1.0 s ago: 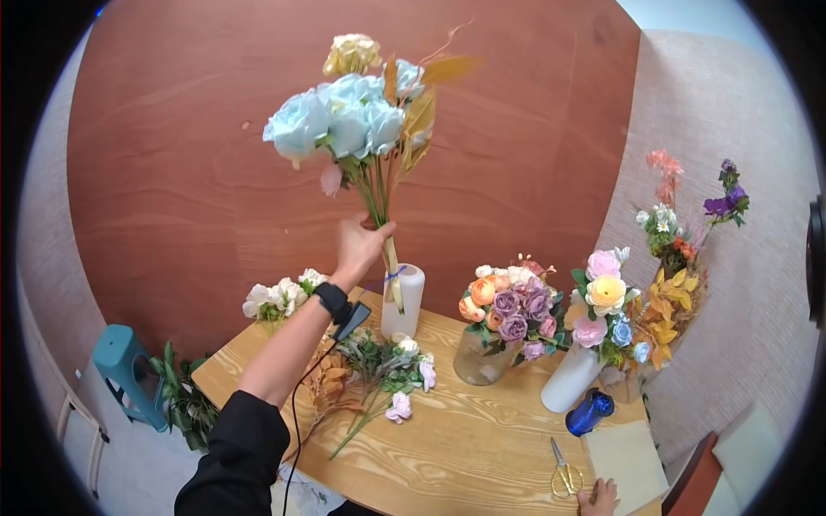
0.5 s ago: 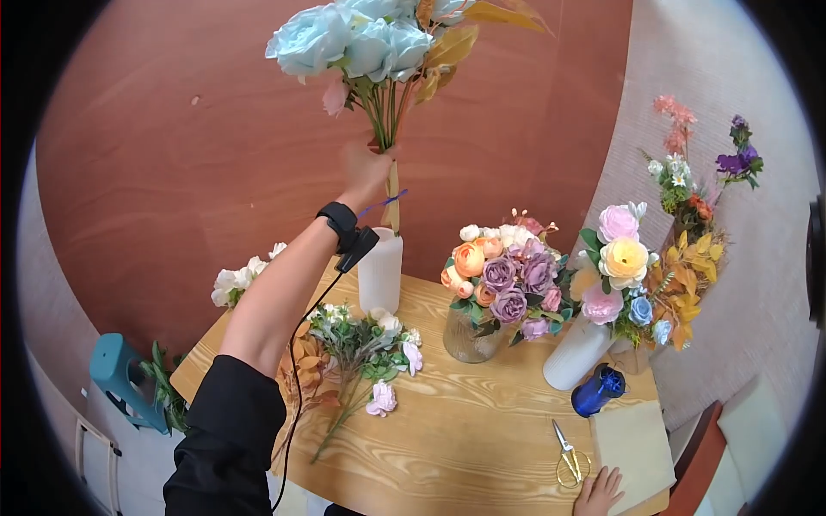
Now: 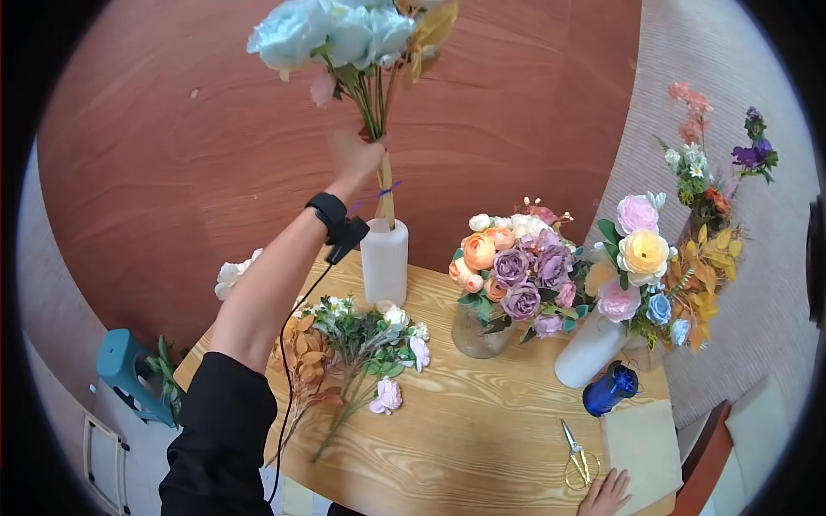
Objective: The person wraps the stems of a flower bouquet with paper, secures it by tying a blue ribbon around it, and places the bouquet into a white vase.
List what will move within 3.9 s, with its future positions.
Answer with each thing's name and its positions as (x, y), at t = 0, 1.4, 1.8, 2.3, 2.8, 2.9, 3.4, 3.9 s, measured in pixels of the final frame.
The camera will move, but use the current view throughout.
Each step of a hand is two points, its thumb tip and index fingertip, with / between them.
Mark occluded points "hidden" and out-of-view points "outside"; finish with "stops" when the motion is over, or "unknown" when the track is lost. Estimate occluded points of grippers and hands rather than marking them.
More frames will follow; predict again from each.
bouquet of light blue roses: (361, 54) (402, 150) (402, 148) (394, 149) (459, 175) (459, 175) hidden hidden
white ribbed vase: (385, 263) (385, 263) (392, 268) (393, 266) (439, 286) (439, 286) (439, 286) hidden
left hand: (385, 137)/(381, 132) (396, 218)/(378, 209) (395, 225)/(385, 221) (395, 227)/(380, 227) (422, 307)/(424, 281) (475, 413)/(491, 399) outside (406, 323)/(404, 315)

